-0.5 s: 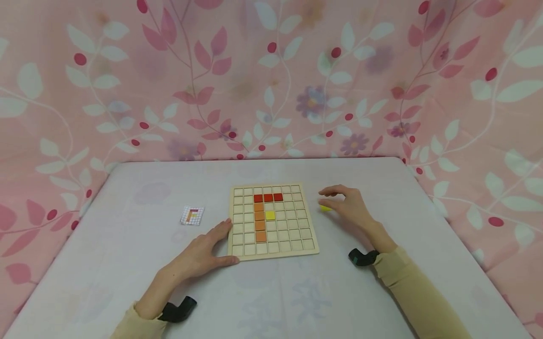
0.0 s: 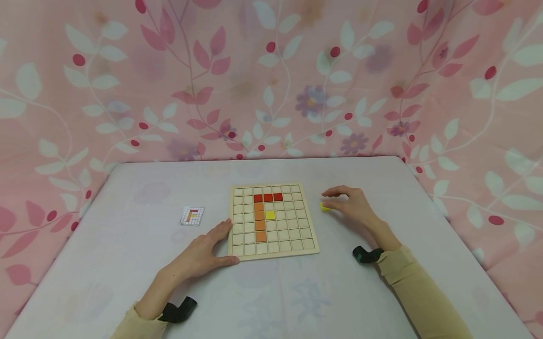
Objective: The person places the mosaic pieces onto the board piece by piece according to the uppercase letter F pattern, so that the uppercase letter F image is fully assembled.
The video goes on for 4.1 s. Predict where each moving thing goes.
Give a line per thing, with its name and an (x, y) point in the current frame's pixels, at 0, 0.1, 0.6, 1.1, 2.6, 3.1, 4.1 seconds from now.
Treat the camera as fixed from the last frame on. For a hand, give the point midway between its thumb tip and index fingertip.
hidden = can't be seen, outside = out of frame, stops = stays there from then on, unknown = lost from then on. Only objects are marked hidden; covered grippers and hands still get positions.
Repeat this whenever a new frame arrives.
yellow square mosaic tile: (324, 207) (324, 206) (324, 205) (324, 205) (313, 205) (299, 209) hidden
right hand: (322, 200) (324, 201) (326, 205) (325, 206) (316, 206) (301, 210) unknown

